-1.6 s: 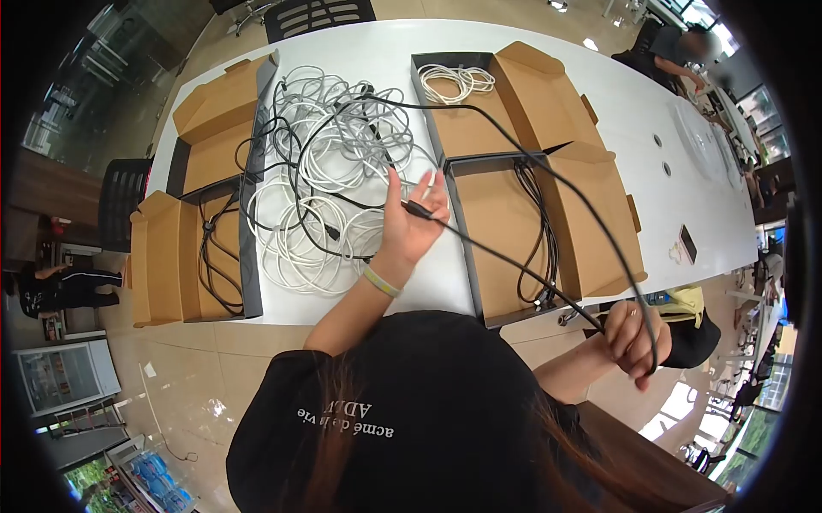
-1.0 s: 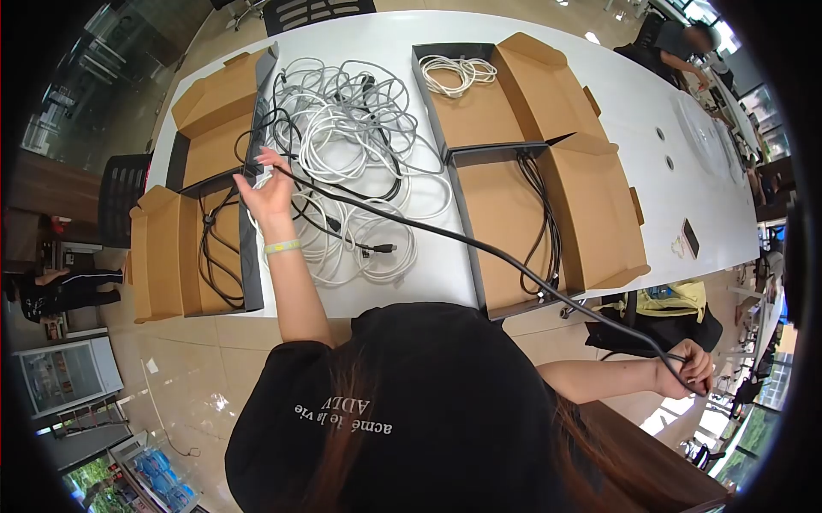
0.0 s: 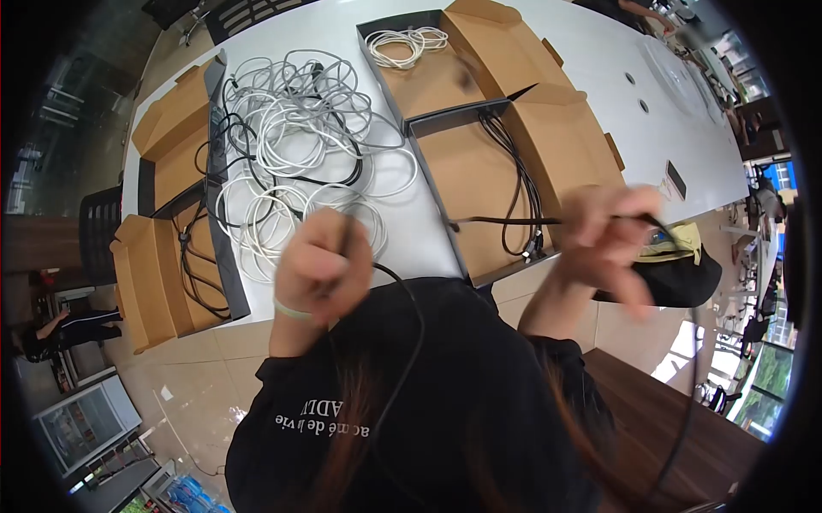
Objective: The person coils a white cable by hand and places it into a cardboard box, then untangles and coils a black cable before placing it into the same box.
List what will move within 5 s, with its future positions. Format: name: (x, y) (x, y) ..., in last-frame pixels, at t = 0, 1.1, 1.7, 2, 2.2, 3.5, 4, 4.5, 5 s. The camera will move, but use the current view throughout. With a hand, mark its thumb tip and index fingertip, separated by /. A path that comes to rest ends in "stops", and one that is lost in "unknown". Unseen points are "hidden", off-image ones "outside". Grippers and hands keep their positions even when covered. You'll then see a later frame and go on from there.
thick black cable: (414, 346) (566, 410) (527, 314) (489, 253) (411, 218) (489, 255) (548, 266) (525, 110) (455, 157)
left hand: (327, 264)/(313, 277) (468, 213)/(506, 255) (464, 173)/(481, 174) (434, 218)/(445, 228) (405, 231)/(407, 247) (304, 271)/(309, 265) (349, 310)/(366, 280) (445, 209)/(465, 203) (415, 206)/(453, 207)
right hand: (636, 313)/(620, 208) (646, 224)/(581, 164) (511, 176)/(481, 165) (519, 130)/(500, 124) (553, 130)/(538, 132) (696, 258)/(686, 267) (732, 278)/(717, 284) (583, 191)/(603, 193) (428, 238)/(412, 208)

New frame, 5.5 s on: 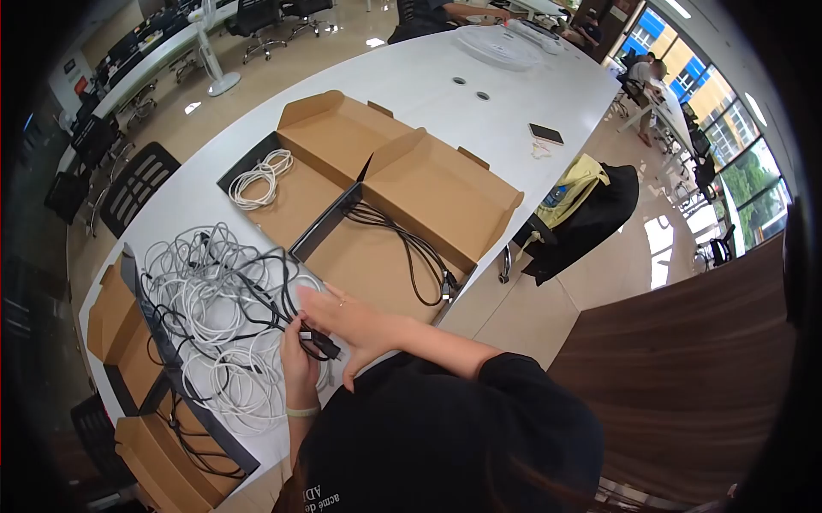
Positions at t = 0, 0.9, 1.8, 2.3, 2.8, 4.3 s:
thick black cable: (289, 308) (325, 286) (291, 305) (326, 262) (355, 296) (369, 283)
left hand: (288, 317)/(304, 309) (320, 347)/(340, 318) (281, 271)/(284, 282) (284, 229)/(283, 226) (338, 261)/(312, 236) (371, 276)/(340, 245)
right hand: (349, 387)/(300, 310) (323, 309)/(328, 322) (318, 328)/(339, 336) (363, 274)/(378, 287) (369, 309)/(382, 306) (364, 263)/(385, 249)

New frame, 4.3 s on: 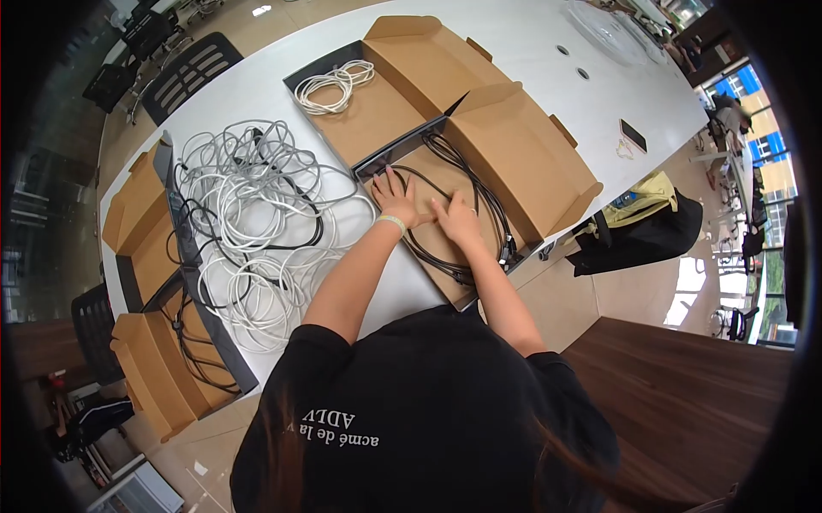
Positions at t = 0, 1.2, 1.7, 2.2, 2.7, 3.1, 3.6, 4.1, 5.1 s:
left hand: (435, 217)/(409, 176) (457, 260)/(440, 221) (462, 266)/(454, 241) (457, 269)/(449, 251) (457, 269)/(447, 255) (456, 270)/(445, 255) (458, 269)/(448, 256) stops
right hand: (433, 202)/(457, 194) (466, 194)/(470, 198) (472, 200)/(477, 196) (465, 192)/(471, 196) (481, 219)/(477, 199) (476, 221)/(471, 202) (497, 224)/(490, 208) (505, 244)/(506, 225) (519, 260)/(514, 240)

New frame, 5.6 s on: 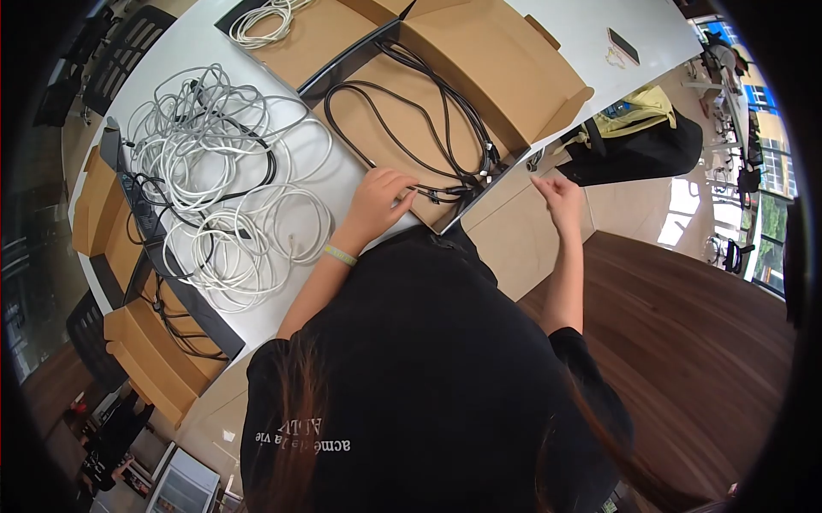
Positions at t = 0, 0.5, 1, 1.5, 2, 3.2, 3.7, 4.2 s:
black USB cable: (163, 221) (163, 221) (163, 221) (163, 221) (163, 221) (163, 221) (169, 214) (135, 223)
left hand: (412, 194)/(413, 182) (412, 195)/(412, 192) (412, 195)/(409, 193) (385, 186)/(385, 180) (276, 230)/(258, 226) (168, 301)/(166, 301) (187, 219)/(180, 225) (111, 238)/(111, 236)
right hand: (536, 180)/(540, 190) (468, 164)/(471, 157) (484, 138)/(490, 143) (555, 203)/(557, 217) (481, 92)/(490, 97) (350, 207)/(357, 202) (347, 214)/(352, 204) (345, 212)/(350, 203)

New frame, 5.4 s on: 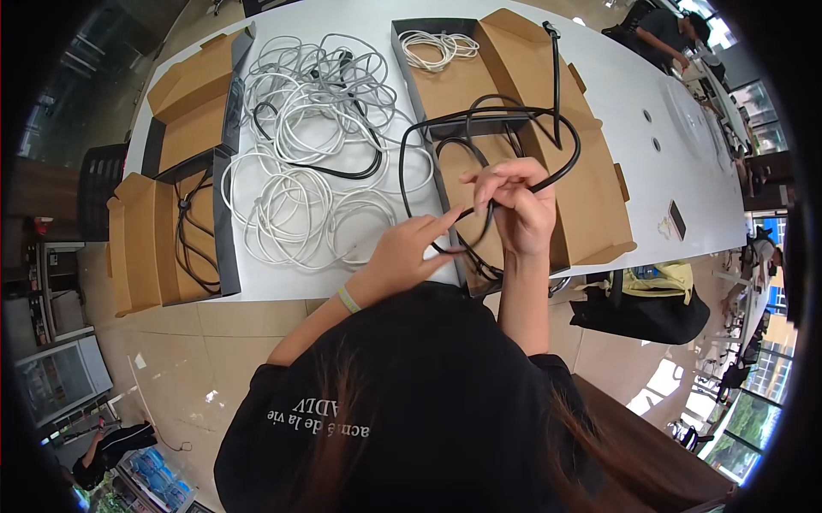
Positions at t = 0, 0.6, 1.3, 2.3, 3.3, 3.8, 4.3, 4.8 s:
black USB cable: (495, 128) (446, 172) (393, 160) (369, 200) (389, 228) (389, 247) (403, 261) (475, 261)
left hand: (456, 255)/(462, 206) (320, 237)/(325, 210) (207, 195)/(221, 191) (410, 151)/(410, 152) (368, 195)/(385, 179) (413, 200)/(425, 171) (455, 242)/(463, 190) (366, 304)/(356, 271)
right hand: (500, 195)/(495, 171) (593, 189)/(584, 151) (595, 195)/(601, 172) (471, 211)/(471, 215) (429, 232)/(437, 232) (418, 283)/(426, 277) (466, 175)/(435, 187) (666, 191)/(658, 198)

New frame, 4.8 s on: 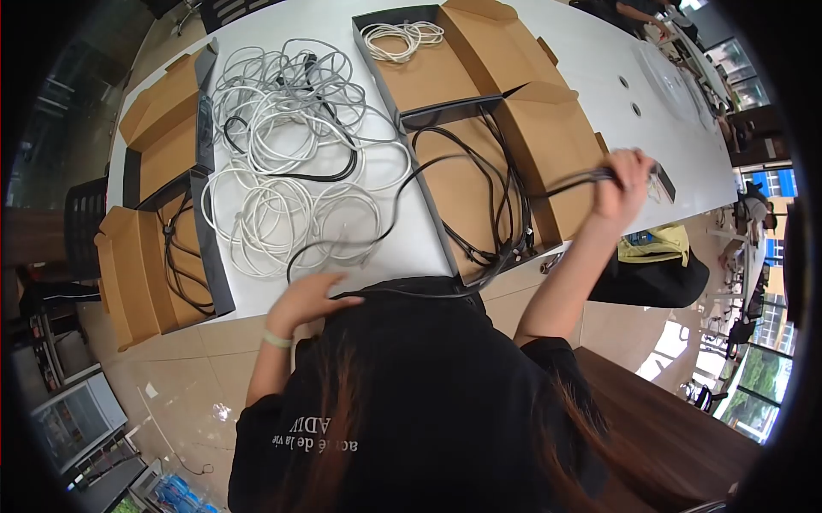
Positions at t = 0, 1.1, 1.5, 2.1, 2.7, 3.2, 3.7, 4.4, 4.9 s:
black USB cable: (462, 250) (555, 244) (485, 192) (340, 157) (404, 179) (493, 189) (469, 192) (500, 166) (524, 160)
left hand: (357, 307)/(344, 275) (513, 267)/(535, 243) (403, 200)/(429, 183) (187, 191)/(242, 152) (305, 201)/(295, 135) (370, 248)/(362, 263) (457, 261)/(432, 172) (480, 181)/(470, 157) (515, 162)/(502, 138)
right hand: (651, 156)/(644, 164) (702, 168)/(706, 183) (696, 201)/(691, 206) (425, 181)/(395, 188) (516, 152)/(502, 162) (594, 132)/(585, 146) (535, 124)/(529, 136) (592, 201)/(606, 208) (535, 182)/(550, 149)

